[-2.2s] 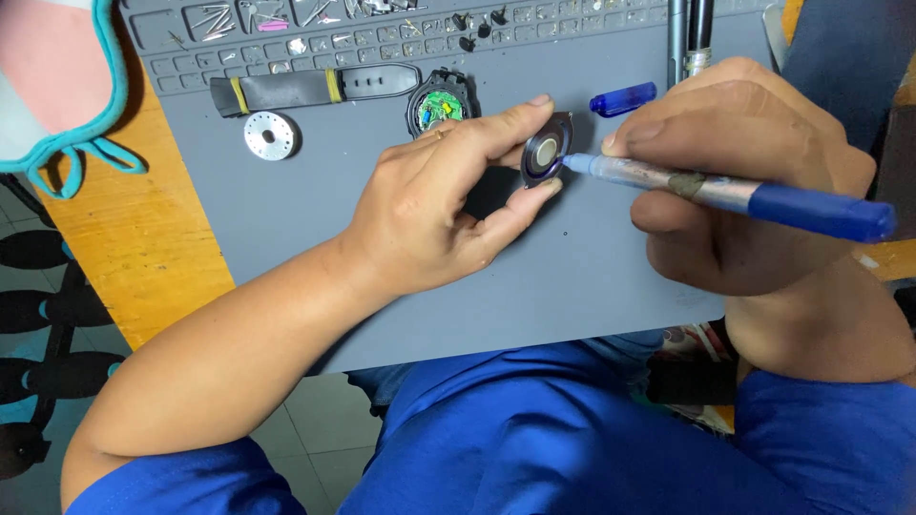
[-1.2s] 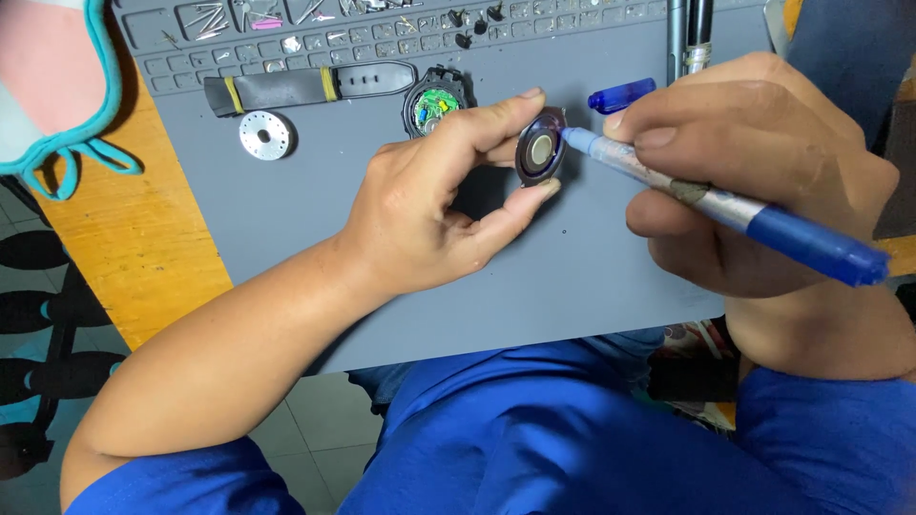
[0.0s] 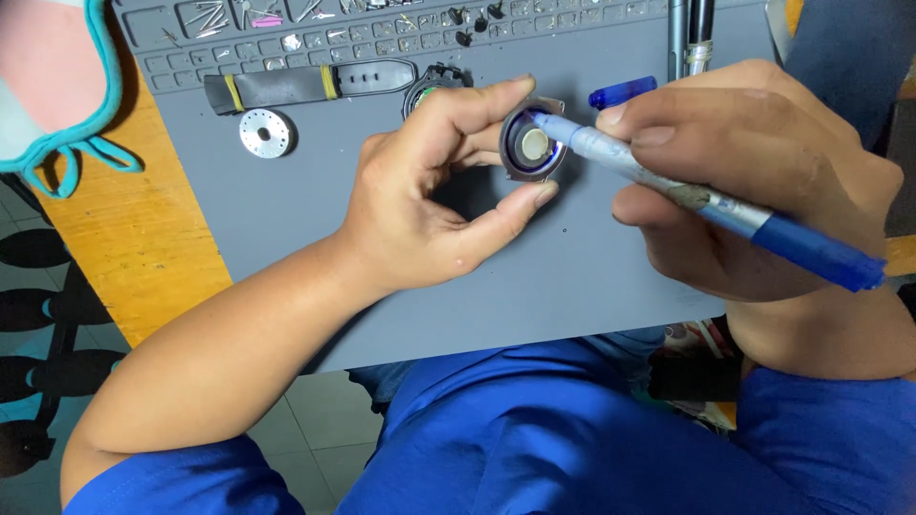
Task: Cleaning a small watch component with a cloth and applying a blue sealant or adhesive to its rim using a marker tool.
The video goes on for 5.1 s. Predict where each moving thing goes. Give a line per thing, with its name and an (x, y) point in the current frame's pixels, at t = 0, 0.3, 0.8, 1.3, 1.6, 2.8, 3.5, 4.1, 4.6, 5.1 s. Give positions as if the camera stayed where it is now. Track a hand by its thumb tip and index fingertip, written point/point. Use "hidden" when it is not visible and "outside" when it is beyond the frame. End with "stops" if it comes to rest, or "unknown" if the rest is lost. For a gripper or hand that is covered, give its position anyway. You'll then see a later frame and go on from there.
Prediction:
blue and silver marker pen: (701, 200) (707, 206) (713, 219) (715, 220) (716, 220) (720, 214) (725, 209) (735, 198) stops
right hand: (623, 216)/(644, 151) (636, 229)/(642, 157) (630, 238)/(635, 175) (630, 242)/(638, 178) (637, 226)/(639, 178) (641, 219)/(655, 178) (650, 206)/(663, 175) (656, 199)/(671, 164) (669, 187)/(677, 155) (660, 191)/(677, 158)

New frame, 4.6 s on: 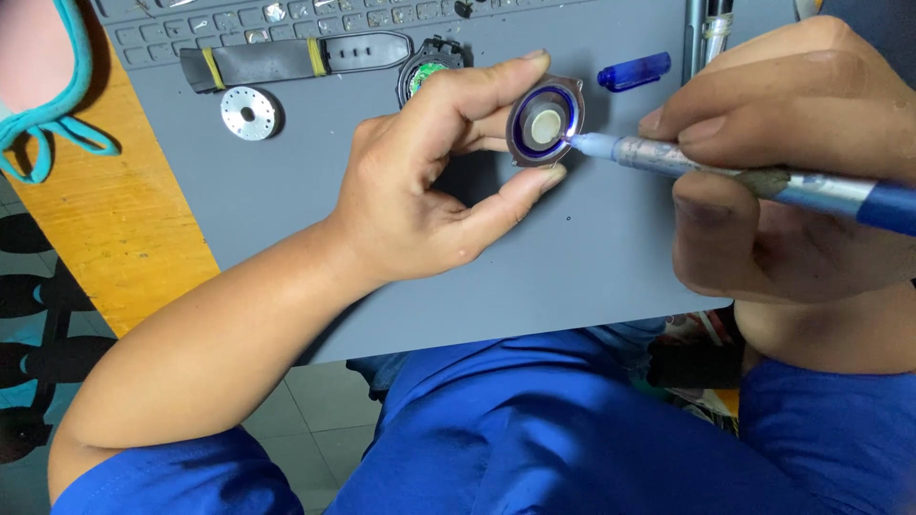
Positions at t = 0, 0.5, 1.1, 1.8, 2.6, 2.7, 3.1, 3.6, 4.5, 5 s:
blue and silver marker pen: (769, 182) (764, 183) (762, 173) (774, 153) (762, 168) (762, 169) (758, 170) (767, 155) (752, 176) (755, 168)
right hand: (690, 178)/(700, 142) (680, 182)/(700, 145) (674, 169)/(699, 130) (689, 143)/(721, 115) (681, 163)/(703, 130) (681, 162)/(700, 130) (670, 171)/(692, 134) (691, 144)/(712, 116) (668, 175)/(689, 138) (675, 161)/(698, 132)

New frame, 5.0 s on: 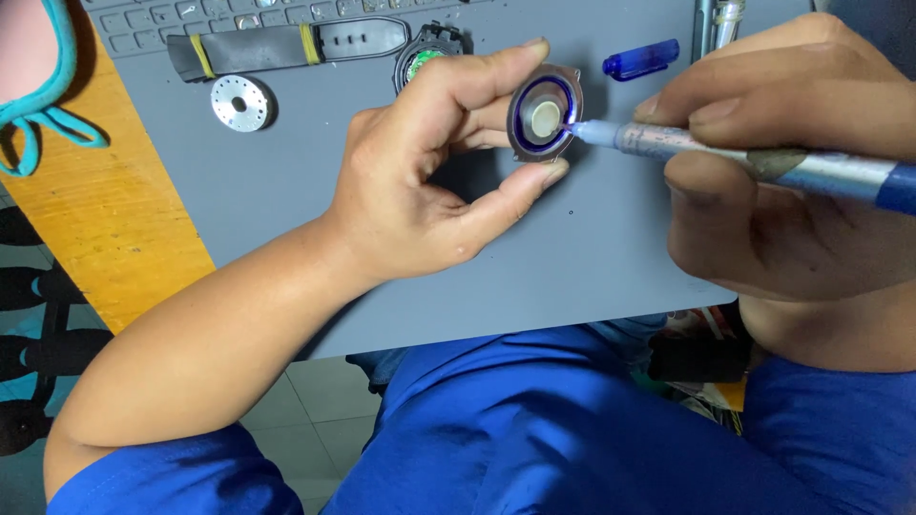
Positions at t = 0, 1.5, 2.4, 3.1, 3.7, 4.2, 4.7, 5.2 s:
metal watch case back: (545, 114) (545, 115) (552, 127) (563, 138) (561, 133) (559, 129) (562, 136) (562, 138)
blue and silver marker pen: (773, 164) (783, 159) (784, 159) (765, 171) (731, 204) (728, 206) (743, 178) (743, 179)
left hand: (555, 172)/(523, 52) (554, 177)/(527, 53) (556, 182)/(536, 65) (555, 191)/(554, 85) (552, 188)/(551, 83) (556, 184)/(550, 76) (554, 189)/(553, 84) (555, 189)/(553, 84)
right hand: (687, 157)/(712, 126) (708, 138)/(724, 119) (704, 148)/(729, 114) (679, 172)/(707, 127) (634, 201)/(669, 154) (628, 208)/(665, 157) (651, 176)/(692, 132) (649, 185)/(688, 135)

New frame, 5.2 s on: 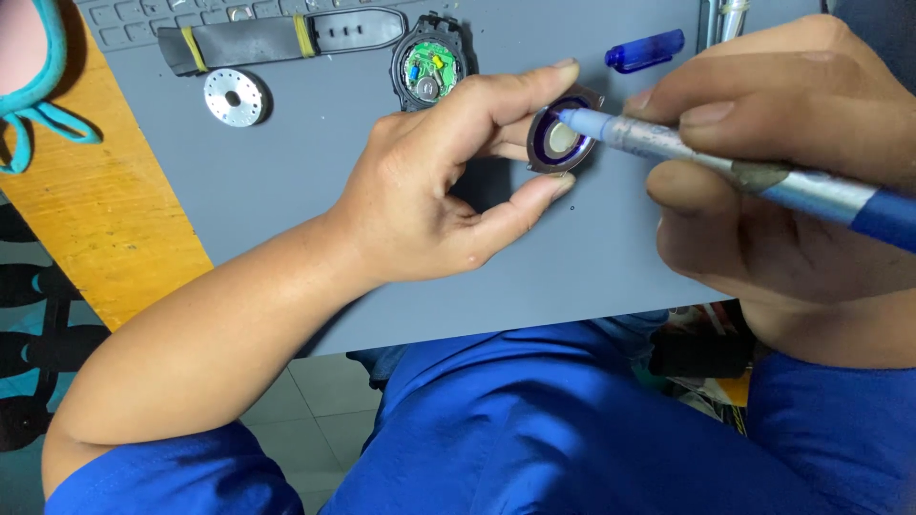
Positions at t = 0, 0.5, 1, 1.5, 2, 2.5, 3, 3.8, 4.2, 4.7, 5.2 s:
metal watch case back: (564, 132) (563, 126) (562, 124) (560, 125) (558, 123) (557, 122) (556, 121) stops
blue and silver marker pen: (753, 175) (752, 183) (754, 182) (773, 163) (781, 156) (789, 156) (782, 158) (773, 177) (781, 163) (780, 175) (786, 168)
left hand: (556, 184)/(555, 76) (557, 181)/(551, 72) (555, 178)/(548, 66) (554, 178)/(546, 66) (555, 178)/(548, 65) (557, 176)/(544, 60) (557, 176)/(542, 60) (558, 178)/(536, 61) (556, 174)/(534, 54) stops
right hand: (654, 181)/(696, 128) (655, 185)/(689, 134) (659, 181)/(702, 123) (674, 160)/(716, 114) (689, 163)/(726, 109) (686, 155)/(727, 105) (681, 155)/(721, 108) (686, 160)/(727, 108) (690, 157)/(728, 107) (685, 153)/(722, 114) (694, 151)/(724, 118)

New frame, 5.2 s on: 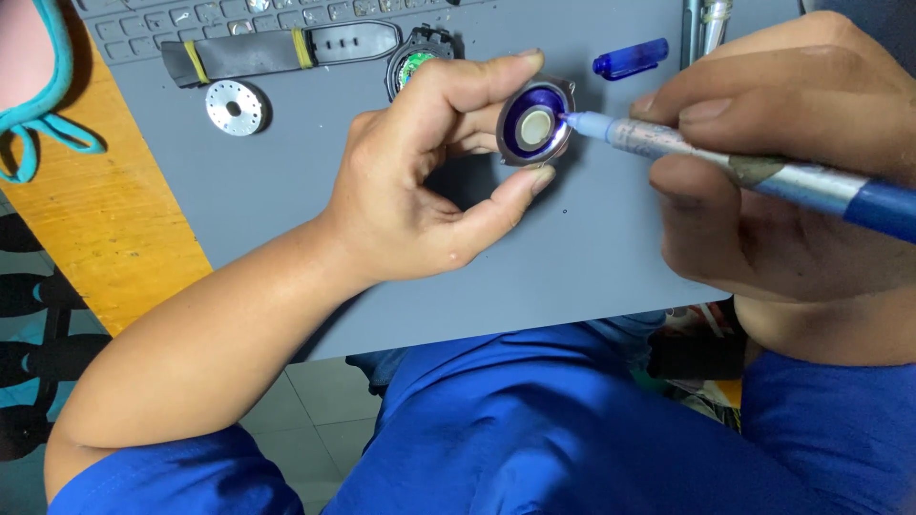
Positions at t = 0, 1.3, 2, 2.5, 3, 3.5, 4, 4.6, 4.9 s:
metal watch case back: (535, 124) (536, 152) (537, 154) (538, 156) (538, 155) (538, 157) (537, 158) stops
blue and silver marker pen: (753, 170) (779, 188) (779, 185) (776, 172) (770, 185) (770, 187) (770, 188) (766, 196) (765, 197)
left hand: (544, 177)/(521, 62) (529, 199)/(545, 92) (527, 199)/(549, 97) (529, 199)/(551, 98) (530, 200)/(552, 100) (530, 202)/(551, 101) (526, 201)/(553, 101) (524, 201)/(555, 107) (523, 205)/(558, 112)
right hand: (668, 155)/(695, 124) (701, 184)/(718, 145) (696, 183)/(719, 139) (689, 182)/(715, 129) (682, 188)/(712, 138) (681, 189)/(708, 140) (681, 194)/(708, 141) (686, 196)/(704, 148) (689, 199)/(703, 153)

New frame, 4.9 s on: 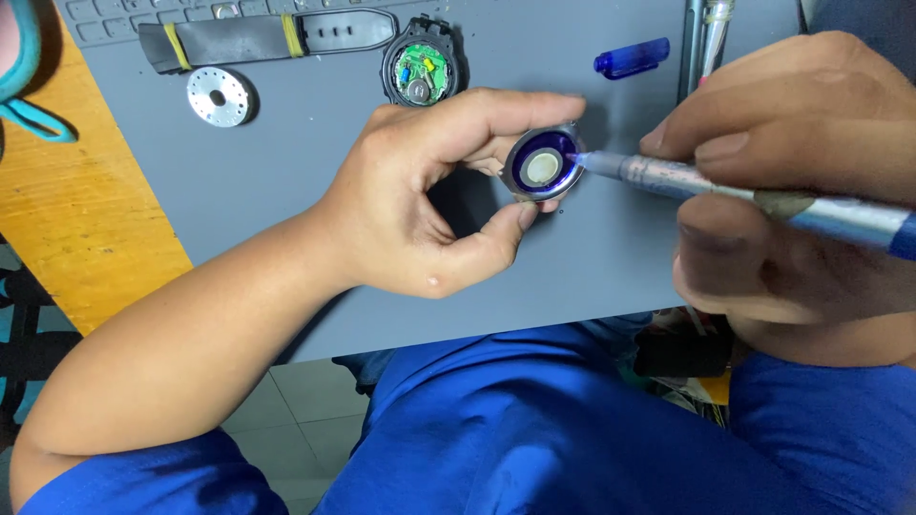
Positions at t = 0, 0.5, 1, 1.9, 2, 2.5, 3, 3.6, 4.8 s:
metal watch case back: (542, 164) (543, 166) (543, 169) (547, 169) (549, 164) (551, 153) (516, 150) (522, 154) (529, 148)
blue and silver marker pen: (780, 205) (783, 209) (771, 203) (774, 218) (772, 223) (797, 275) (723, 276) (705, 273) (711, 257)
left hand: (526, 206)/(567, 111) (523, 204)/(567, 109) (518, 203)/(570, 117) (526, 205)/(571, 113) (535, 205)/(572, 106) (559, 216)/(535, 99) (561, 198)/(475, 123) (555, 197)/(475, 126) (557, 185)/(491, 124)
right hand: (702, 204)/(716, 157) (698, 223)/(711, 156) (686, 219)/(708, 154) (690, 235)/(712, 168) (689, 224)/(712, 173) (688, 265)/(734, 206) (626, 268)/(667, 216) (609, 272)/(647, 219) (618, 249)/(652, 198)

